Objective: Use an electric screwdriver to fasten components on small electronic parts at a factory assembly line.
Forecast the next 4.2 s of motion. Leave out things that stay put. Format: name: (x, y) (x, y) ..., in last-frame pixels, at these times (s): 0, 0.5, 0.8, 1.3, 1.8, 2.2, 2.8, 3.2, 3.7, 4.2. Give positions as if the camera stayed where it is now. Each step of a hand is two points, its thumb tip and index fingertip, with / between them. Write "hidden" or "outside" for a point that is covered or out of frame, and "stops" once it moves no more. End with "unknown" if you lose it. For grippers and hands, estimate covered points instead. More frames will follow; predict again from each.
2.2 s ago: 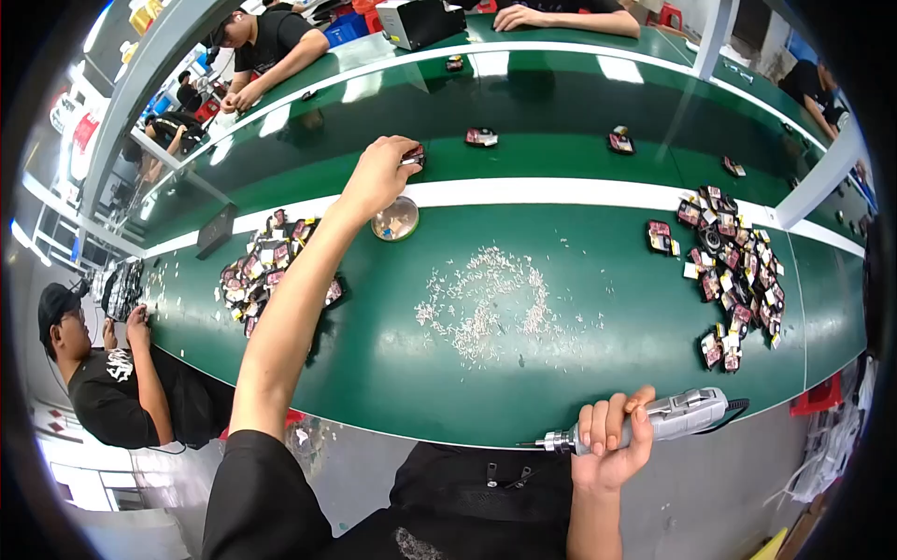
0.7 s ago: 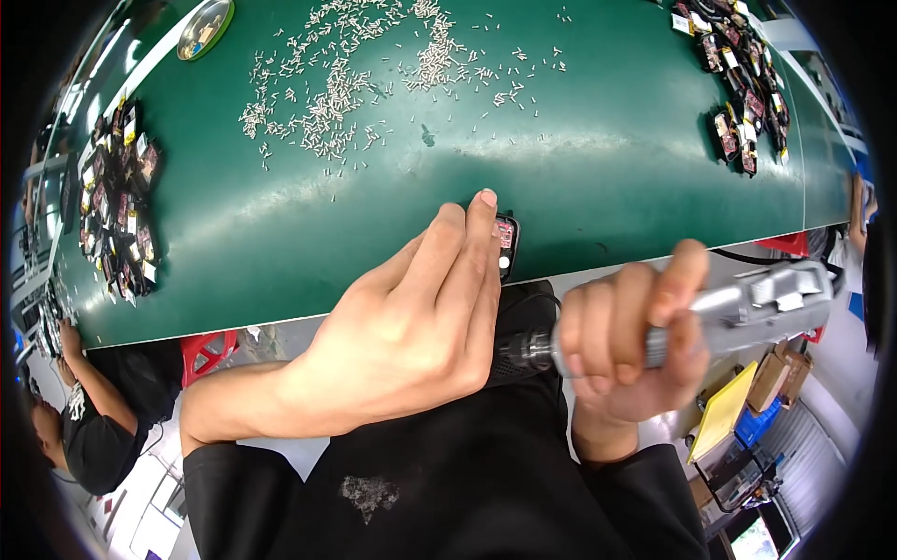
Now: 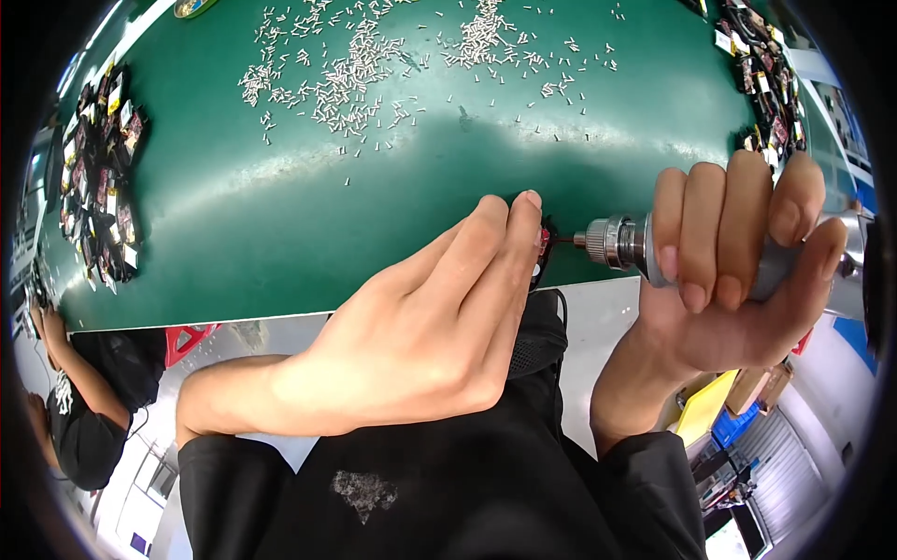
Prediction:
silver electric screwdriver: (736, 255) (812, 296) (784, 337) (740, 240) (698, 234) (703, 243) stops
small black and red electronic part: (541, 249) (529, 239) (303, 296) (205, 279) (31, 261) hidden hidden hidden hidden hidden
left hand: (469, 276)/(508, 231) (474, 290)/(510, 235) (194, 258)/(185, 217) (243, 272)/(194, 227) (55, 213)/(37, 202) (235, 98)/(236, 70) (228, 101)/(239, 68) (242, 103)/(252, 62) (238, 74)/(244, 53) (249, 55)/(244, 44)
right hand: (849, 240)/(793, 236) (786, 334)/(744, 260) (840, 354)/(816, 301) (788, 196)/(763, 187) (728, 194)/(708, 195) (729, 206)/(711, 206) (733, 203)/(715, 203) unknown

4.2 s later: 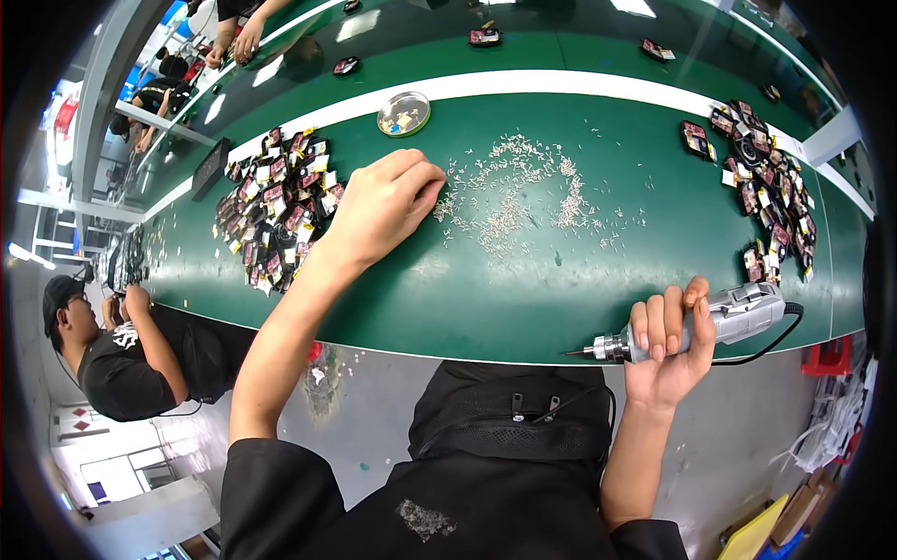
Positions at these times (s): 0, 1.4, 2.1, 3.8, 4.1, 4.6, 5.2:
silver electric screwdriver: (687, 326) (690, 343) (679, 355) (684, 332) (678, 320) (647, 378) (629, 376)
small black and red electronic part: (346, 66) (346, 66) (346, 66) (285, 94) (443, 179) (563, 318) (567, 309)
left hand: (437, 187)/(436, 179) (498, 306)/(514, 324) (539, 342)/(548, 360) (296, 99)/(285, 95) (414, 218)/(451, 166) (523, 346)/(560, 314) (544, 340)/(559, 318)
right hand: (706, 298)/(695, 300) (753, 304)/(737, 301) (758, 320)/(740, 319) (696, 304)/(687, 313) (700, 295)/(688, 299) (658, 361)/(645, 364) (591, 366)/(592, 360)

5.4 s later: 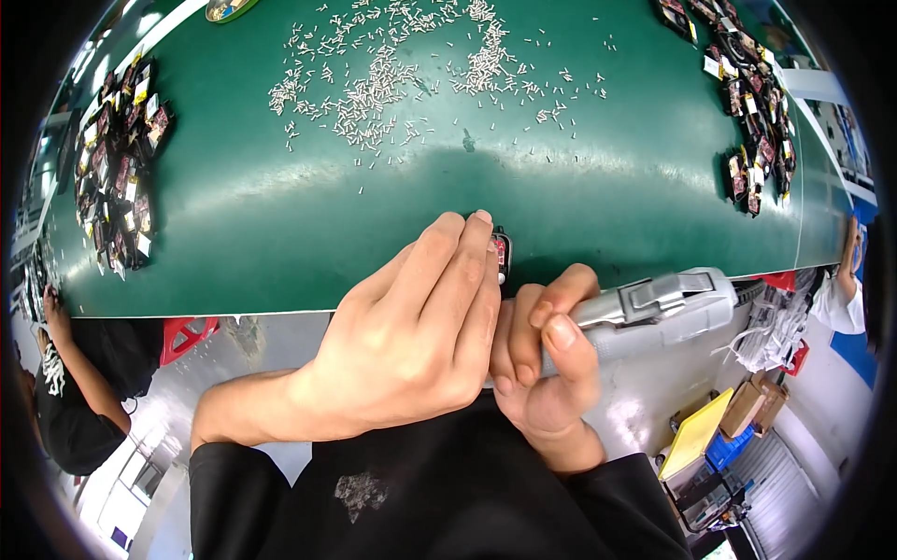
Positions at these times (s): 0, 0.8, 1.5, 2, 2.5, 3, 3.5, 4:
silver electric screwdriver: (610, 323) (673, 250) (733, 289) (665, 244) (672, 242) (675, 246) (673, 249) (706, 328)
small black and red electronic part: (500, 253) (492, 262) (437, 289) (52, 154) hidden hidden hidden hidden
left hand: (456, 287)/(479, 247) (445, 296)/(475, 253) (428, 310)/(449, 256) (102, 156)/(87, 128) (283, 55)/(284, 42) (282, 48)/(282, 28) (247, 115)/(251, 128) (435, 298)/(441, 293)
right hand: (568, 319)/(560, 308) (819, 234)/(748, 228) (799, 314)/(759, 256) (700, 208)/(672, 206) (697, 212)/(673, 216) (695, 216)/(676, 216) (696, 210)/(680, 214) (805, 303)/(788, 301)

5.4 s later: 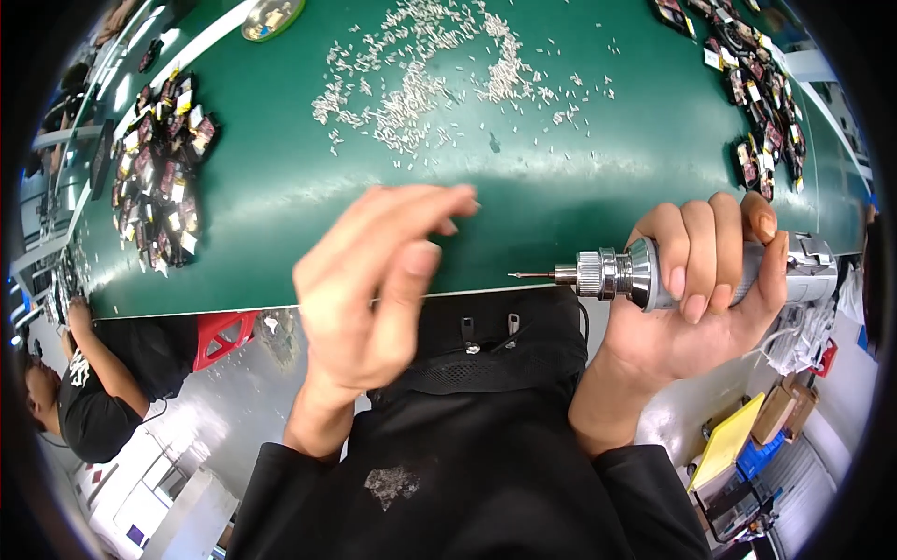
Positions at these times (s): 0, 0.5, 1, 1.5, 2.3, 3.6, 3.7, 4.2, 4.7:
silver electric screwdriver: (708, 273) (664, 249) (672, 264) (636, 304) (623, 324) (654, 221) (654, 215) (713, 251) (667, 235)
small black and red electronic part: (150, 53) (145, 66) (166, 39) (489, 246) (507, 257) (510, 255) (498, 254) (137, 201) hidden
left hand: (433, 229)/(442, 198) (148, 76)/(135, 81) (175, 50)/(171, 38) (465, 280)/(506, 229) (475, 287)/(495, 242) (474, 277)/(498, 236) (466, 281)/(496, 236) (159, 208)/(137, 177) (282, 107)/(280, 78)
right hand: (792, 254)/(775, 244) (680, 210)/(667, 214) (683, 225)/(672, 229) (637, 297)/(624, 293) (601, 324)/(594, 309) (721, 166)/(662, 200) (701, 176)/(648, 194) (745, 237)/(722, 222) (683, 204)/(665, 207)

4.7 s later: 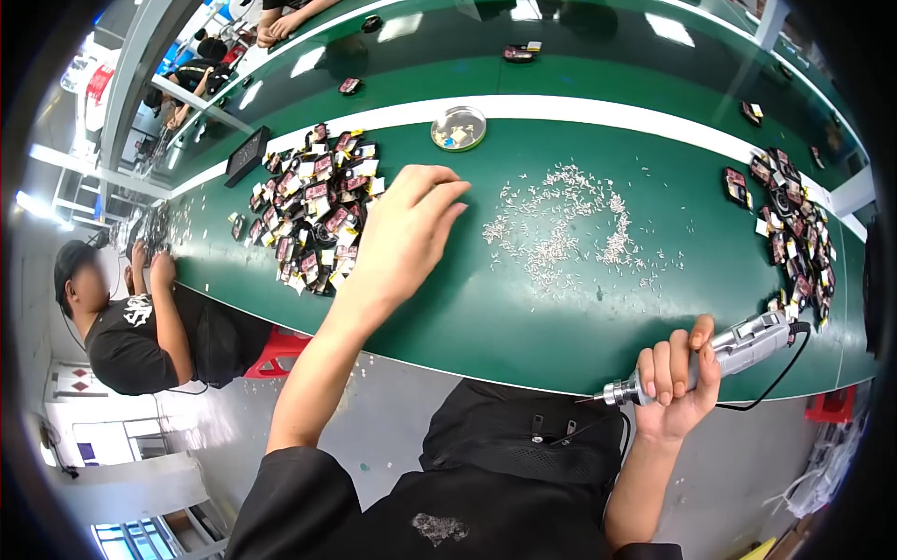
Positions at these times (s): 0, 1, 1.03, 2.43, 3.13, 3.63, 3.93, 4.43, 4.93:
silver electric screwdriver: (698, 363) (714, 394) (713, 395) (710, 390) (701, 371) (700, 382) (689, 370) (654, 423) (650, 416)
small black and red electronic part: (350, 85) (350, 85) (350, 85) (350, 85) (350, 85) (314, 83) (535, 300) (589, 371) (590, 372)
left hand: (456, 207)/(462, 185) (573, 370)/(570, 384) (576, 371)/(571, 386) (593, 384)/(587, 389) (292, 110)/(284, 111) (325, 101)/(323, 87) (482, 300)/(536, 266) (560, 381)/(594, 359) (562, 379)/(587, 357)
right hand: (712, 341)/(700, 343) (782, 371)/(769, 365) (780, 372)/(767, 366) (762, 365)/(749, 359) (723, 344)/(709, 349) (721, 362)/(706, 363) (714, 348)/(700, 354) (654, 409)/(642, 409) (628, 406)/(624, 400)

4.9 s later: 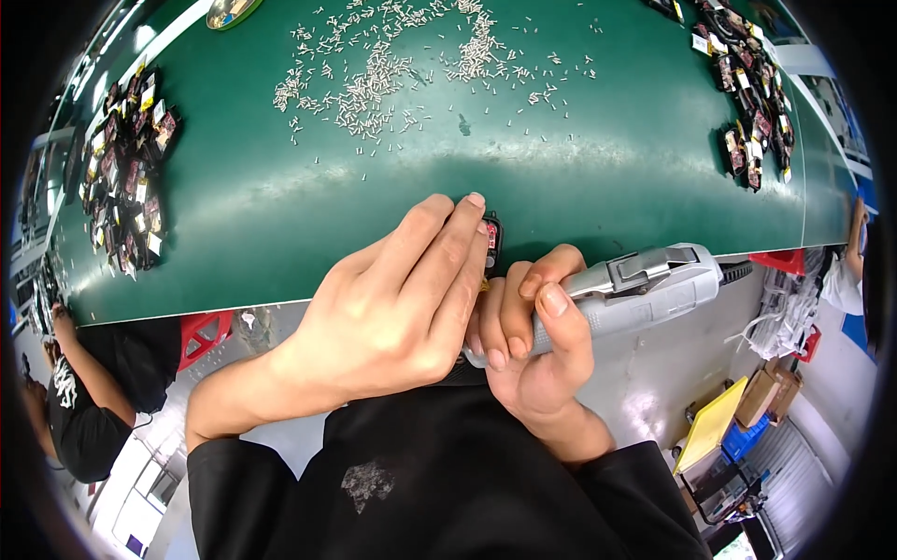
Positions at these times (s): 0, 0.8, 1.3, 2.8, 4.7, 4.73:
silver electric screwdriver: (596, 302) (665, 231) (654, 194) (656, 216) (691, 290) (691, 292)
left hand: (443, 264)/(469, 225) (440, 275)/(467, 233) (433, 279)/(468, 222) (290, 45)/(289, 33) (474, 280)/(467, 310) (478, 282)/(468, 307)
right hand: (555, 290)/(546, 282) (785, 196)/(716, 193) (681, 171)/(619, 170) (675, 185)/(653, 195) (806, 267)/(785, 261) (805, 268)/(784, 262)

